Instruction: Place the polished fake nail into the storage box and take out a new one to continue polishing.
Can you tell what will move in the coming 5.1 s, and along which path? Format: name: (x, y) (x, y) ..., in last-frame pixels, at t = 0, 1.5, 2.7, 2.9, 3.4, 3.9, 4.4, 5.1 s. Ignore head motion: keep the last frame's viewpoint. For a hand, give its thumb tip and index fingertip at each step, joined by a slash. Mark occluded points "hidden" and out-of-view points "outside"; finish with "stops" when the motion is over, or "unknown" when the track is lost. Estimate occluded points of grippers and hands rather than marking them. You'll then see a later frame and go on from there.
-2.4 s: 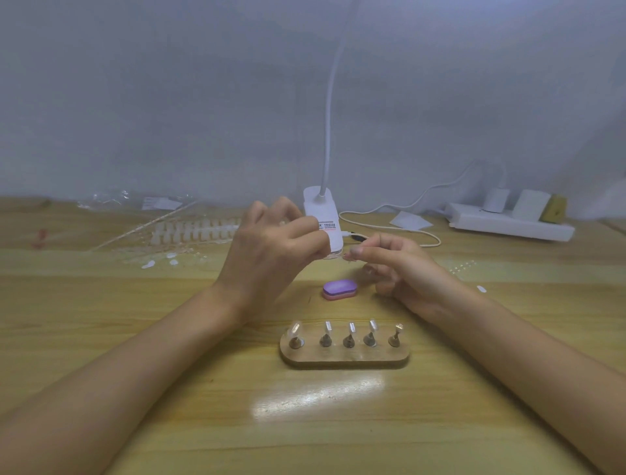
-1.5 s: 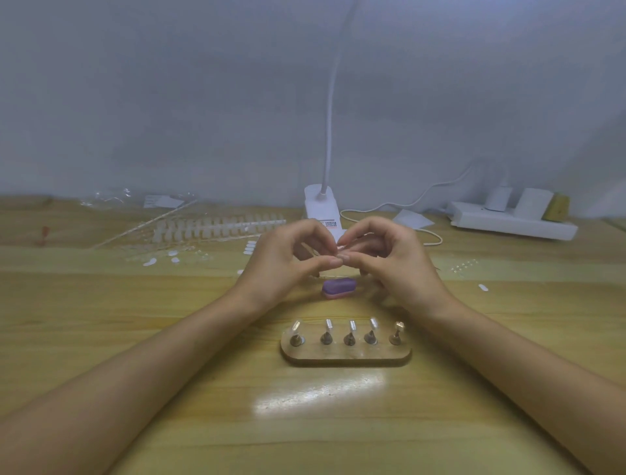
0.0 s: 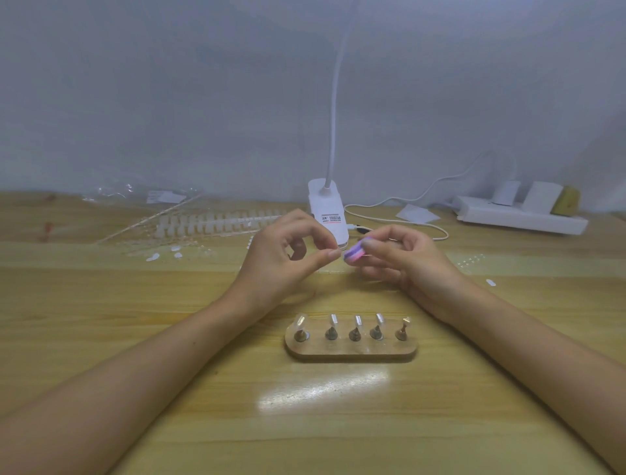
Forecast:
clear fake nail: (340, 250) (345, 258) (345, 264) (345, 263) (350, 270) stops
purple and pink nail buffer: (356, 252) (344, 277) (352, 264) (348, 275) (357, 256) (355, 256) (356, 255) (366, 244)
left hand: (340, 253)/(335, 252) (341, 261)/(338, 261) (344, 267)/(340, 267) (343, 266)/(340, 268) (346, 272)/(343, 272) (346, 268)/(341, 269) (346, 265)/(341, 266) (345, 270)/(342, 270)
right hand: (360, 248)/(359, 246) (348, 264)/(346, 262) (354, 253)/(348, 255) (350, 261)/(345, 261) (358, 250)/(352, 251) (356, 254)/(353, 251) (357, 255)/(354, 250) (374, 240)/(361, 240)

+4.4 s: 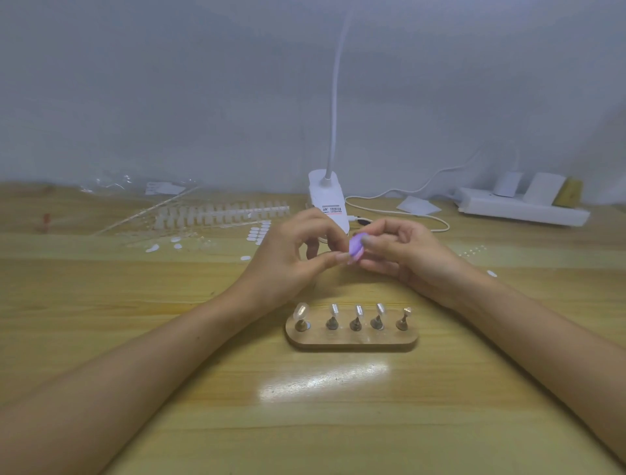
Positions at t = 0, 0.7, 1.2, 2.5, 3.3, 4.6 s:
clear fake nail: (349, 254) (350, 258) (348, 254) (344, 242) (345, 248) (365, 232)
purple and pink nail buffer: (357, 246) (367, 235) (358, 250) (345, 254) (349, 251) (357, 281)
left hand: (347, 256)/(342, 257) (346, 261)/(343, 260) (348, 257)/(343, 258) (342, 247)/(339, 247) (344, 252)/(341, 252) (375, 228)/(373, 240)
right hand: (358, 246)/(355, 241) (375, 231)/(362, 231) (360, 238)/(358, 241) (357, 247)/(354, 241) (357, 247)/(354, 242) (372, 248)/(369, 232)

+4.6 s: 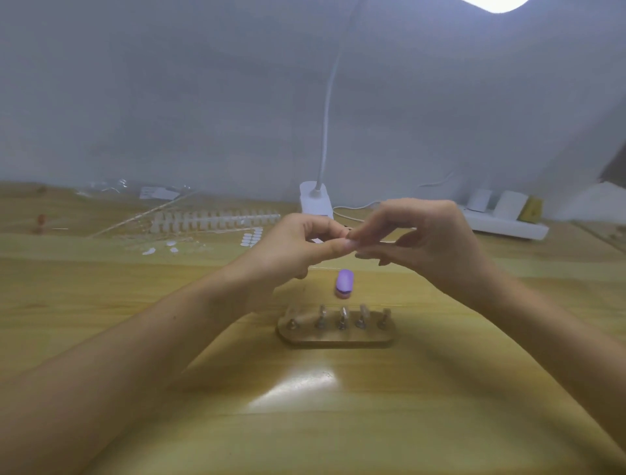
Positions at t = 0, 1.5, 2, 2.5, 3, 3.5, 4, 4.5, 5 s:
clear fake nail: (351, 241) (392, 311) (388, 313) (390, 314) (390, 313) (389, 313) (388, 312) (392, 322) (431, 322)
wooden nail stand with five pegs: (336, 327) (336, 327) (336, 327) (336, 327) (336, 327) (336, 327) (336, 327) (338, 326) (375, 332)
left hand: (360, 237)/(359, 247) (397, 320)/(402, 271) (402, 317)/(406, 250) (398, 315)/(405, 252) (402, 311)/(407, 251) (397, 312)/(406, 253) (313, 353)/(349, 279) (313, 349)/(327, 267) (342, 370)/(361, 259)
right hand: (357, 255)/(355, 241) (390, 319)/(394, 310) (387, 319)/(392, 316) (397, 292)/(392, 308) (380, 304)/(396, 301) (379, 304)/(394, 299) (381, 350)/(374, 276) (383, 347)/(376, 274) (408, 347)/(388, 259)

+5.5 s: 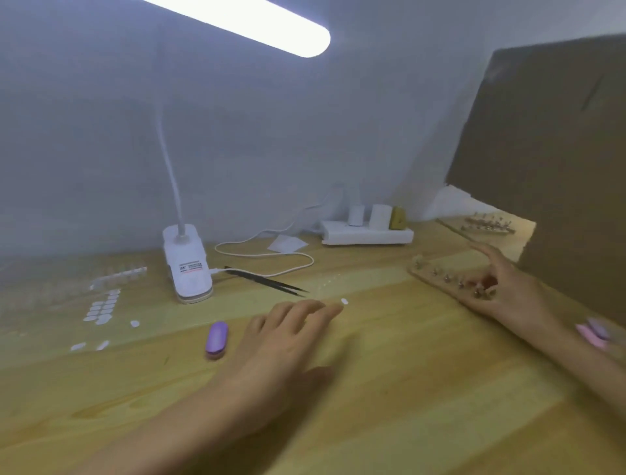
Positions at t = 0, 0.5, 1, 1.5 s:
wooden nail stand with five pegs: (452, 281) (498, 250) (490, 250) (515, 239)
left hand: (340, 359)/(349, 293) (338, 361)/(343, 310) (335, 348)/(336, 298) (335, 347)/(335, 294)
right hand: (451, 296)/(466, 246) (478, 253)/(517, 222) (464, 251)/(510, 219) (472, 256)/(488, 217)

